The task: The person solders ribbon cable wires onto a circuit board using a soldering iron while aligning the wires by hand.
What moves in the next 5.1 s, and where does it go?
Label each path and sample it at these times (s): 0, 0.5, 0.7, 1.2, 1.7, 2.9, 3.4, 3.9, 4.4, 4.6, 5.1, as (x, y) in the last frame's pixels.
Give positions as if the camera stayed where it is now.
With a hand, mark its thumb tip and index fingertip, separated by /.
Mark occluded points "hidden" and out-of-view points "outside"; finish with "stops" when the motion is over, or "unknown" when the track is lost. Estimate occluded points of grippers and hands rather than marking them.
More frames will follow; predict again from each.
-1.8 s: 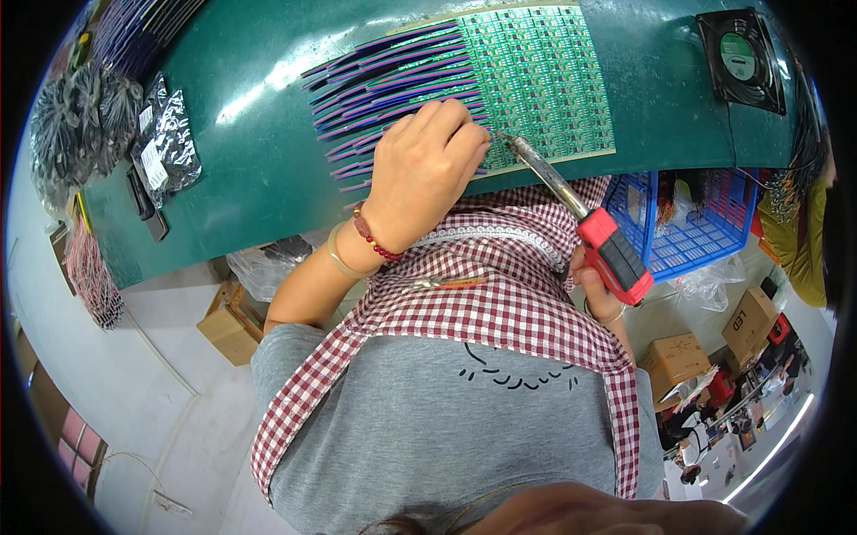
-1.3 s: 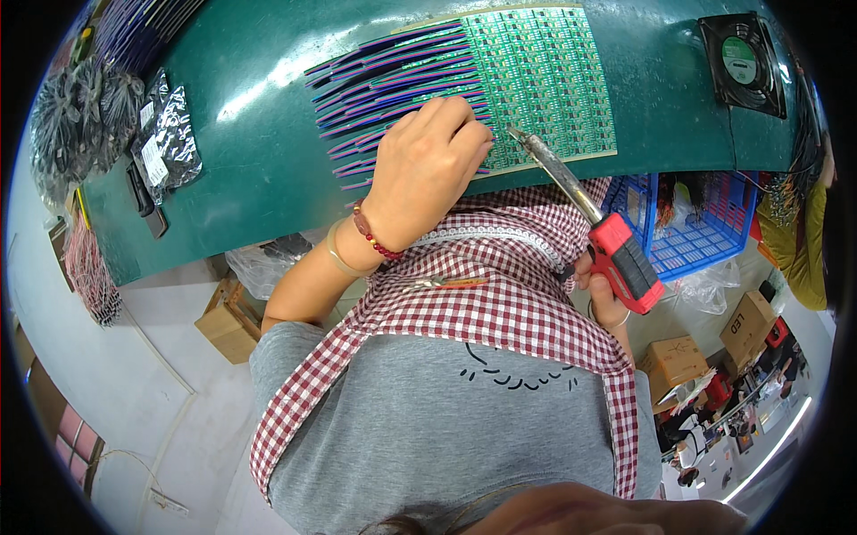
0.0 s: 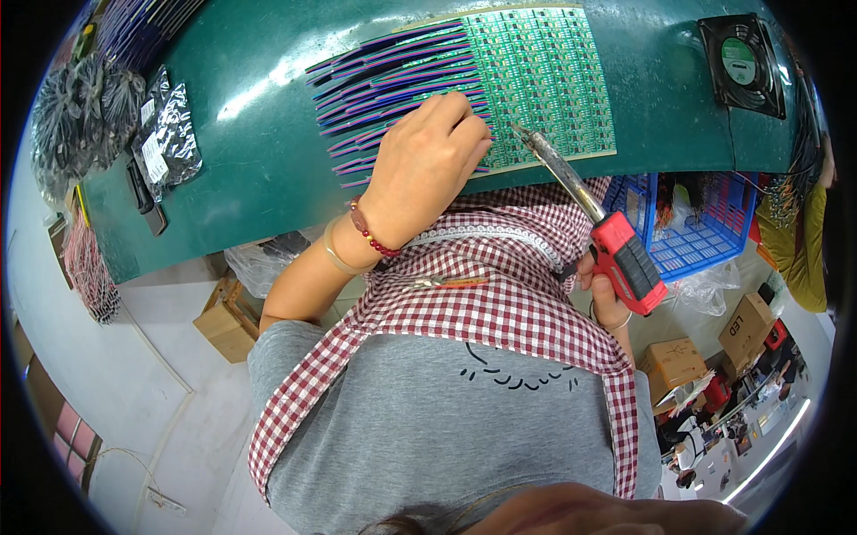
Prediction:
red soldering gun: (612, 235) (599, 232) (595, 230) (598, 233) (599, 237) (626, 239) (608, 236) (614, 233) (602, 234) (598, 235) (610, 241)
right hand: (589, 282)/(585, 254) (578, 277)/(576, 266) (574, 277)/(574, 265) (578, 278)/(577, 266) (577, 280)/(577, 270) (599, 281)/(605, 231) (584, 276)/(581, 266) (593, 281)/(594, 234) (577, 277)/(574, 265) (574, 278)/(573, 264) (576, 284)/(575, 275)

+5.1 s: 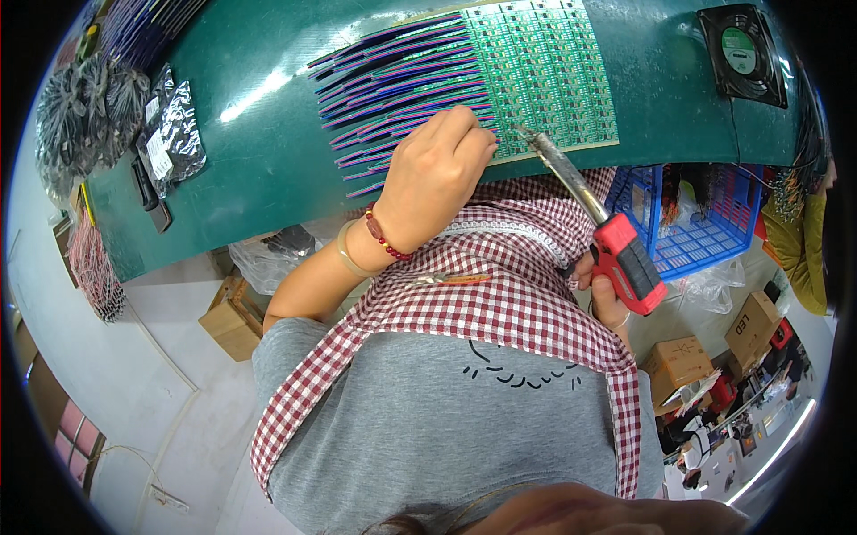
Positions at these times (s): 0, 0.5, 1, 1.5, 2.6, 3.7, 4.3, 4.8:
red soldering gun: (615, 235) (601, 235) (611, 238) (610, 237) (608, 240) (597, 234) (601, 236) (606, 238)

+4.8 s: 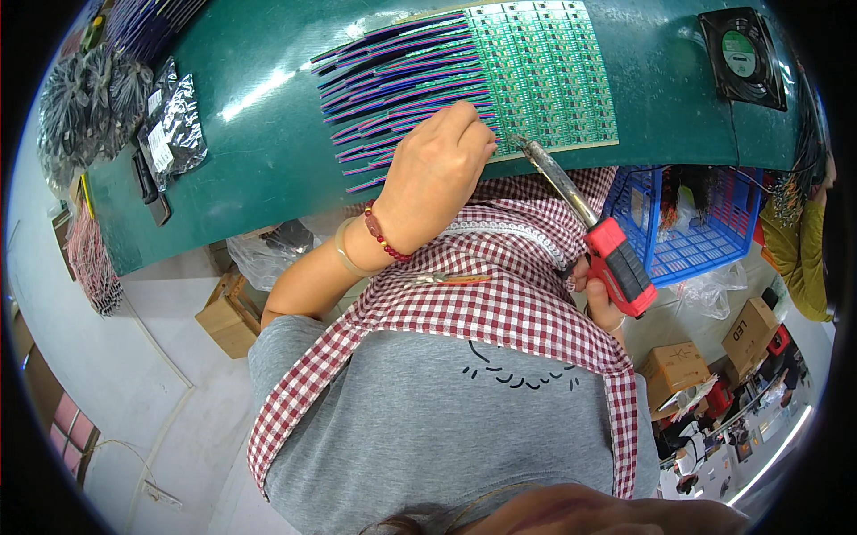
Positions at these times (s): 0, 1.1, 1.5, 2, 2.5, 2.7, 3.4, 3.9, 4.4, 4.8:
red soldering gun: (604, 239) (661, 221) (706, 202) (722, 206) (689, 218) (653, 229) (604, 236) (603, 242) (597, 239) (606, 246)
purple-blue ribbon cable: hidden hidden hidden outside (503, 75) (504, 149) (496, 150) stops
right hand: (578, 280)/(577, 270) (643, 264)/(630, 218) (685, 238)/(670, 195) (698, 243)/(685, 193) (671, 267)/(656, 215) (642, 276)/(627, 229) (589, 278)/(582, 263) (582, 282)/(578, 272) (576, 279)/(575, 269) (582, 286)/(579, 274)

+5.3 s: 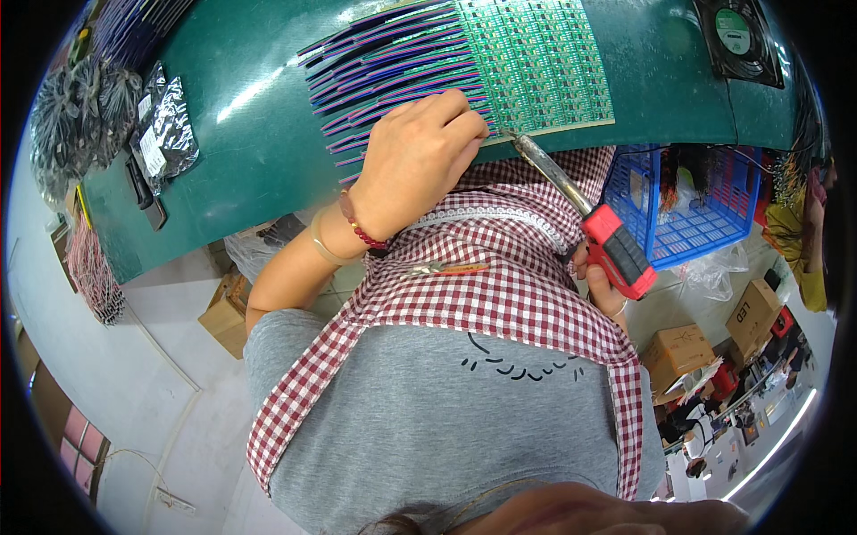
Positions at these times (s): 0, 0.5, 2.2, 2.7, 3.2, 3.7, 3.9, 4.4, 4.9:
red soldering gun: (601, 225) (603, 228) (611, 231) (605, 227) (610, 231) (646, 218) (686, 194) (723, 152) (746, 113)
purple-blue ribbon cable: (490, 135) (490, 135) (491, 134) (489, 134) (490, 135) (490, 132) (425, 162) stops
left hand: (475, 140)/(474, 135) (476, 139)/(475, 134) (477, 140)/(475, 136) (476, 137)/(474, 134) (476, 137)/(474, 134) (475, 141)/(474, 136) (462, 104)/(460, 97) outside outside
right hand: (582, 266)/(580, 256) (581, 270)/(580, 258) (586, 273)/(584, 258) (586, 268)/(582, 258) (584, 269)/(581, 255) (620, 263)/(608, 219) (676, 240)/(651, 195) (716, 199)/(688, 150) (740, 162)/(709, 112)

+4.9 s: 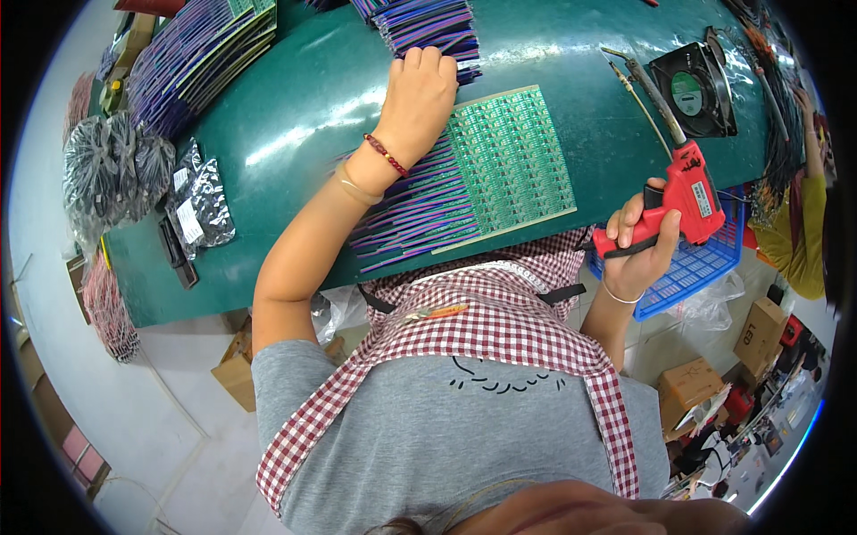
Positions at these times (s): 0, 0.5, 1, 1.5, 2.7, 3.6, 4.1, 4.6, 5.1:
red soldering gun: (687, 169) (684, 165) (673, 159) (653, 156) (586, 190) (584, 200) (585, 204) (580, 209) (579, 212)
bunch of purple-blue ribbon cables: (462, 74) (460, 124) (468, 197) (464, 215) stops
left hand: (448, 83)/(449, 70) (446, 140)/(454, 121) (464, 187)/(464, 179) (460, 175)/(457, 170) (470, 144)/(474, 136) (470, 149)/(476, 139) (468, 152)/(472, 144) stops
right hand: (682, 215)/(653, 177) (680, 206)/(652, 172) (673, 206)/(642, 170) (655, 196)/(624, 171) (586, 238)/(579, 229) (573, 253)/(574, 248) (572, 260)/(571, 252) (575, 257)/(571, 254) (572, 260)/(568, 261)

